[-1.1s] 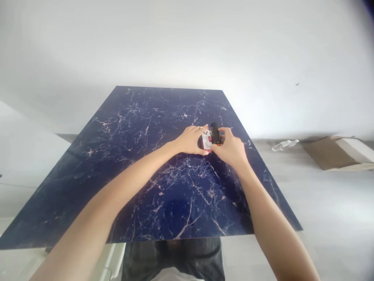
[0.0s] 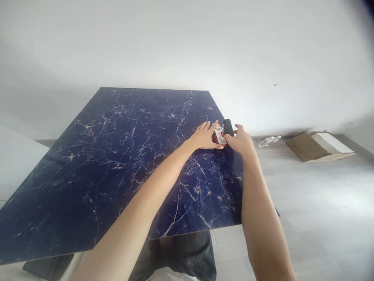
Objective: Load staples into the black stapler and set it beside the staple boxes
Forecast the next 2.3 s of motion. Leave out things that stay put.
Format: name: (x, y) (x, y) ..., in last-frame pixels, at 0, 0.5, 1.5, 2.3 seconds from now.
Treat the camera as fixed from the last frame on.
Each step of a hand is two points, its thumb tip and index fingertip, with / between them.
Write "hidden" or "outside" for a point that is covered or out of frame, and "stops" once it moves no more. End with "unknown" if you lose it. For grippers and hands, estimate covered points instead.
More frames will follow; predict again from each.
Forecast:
white staple box with black picture: (219, 130) (213, 130) stops
left hand: (224, 149)/(217, 121) (206, 141)/(206, 129) (165, 164)/(169, 146) (162, 174)/(165, 149)
right hand: (226, 136)/(234, 125) (215, 135)/(211, 120) (166, 172)/(165, 143) (163, 178)/(162, 149)

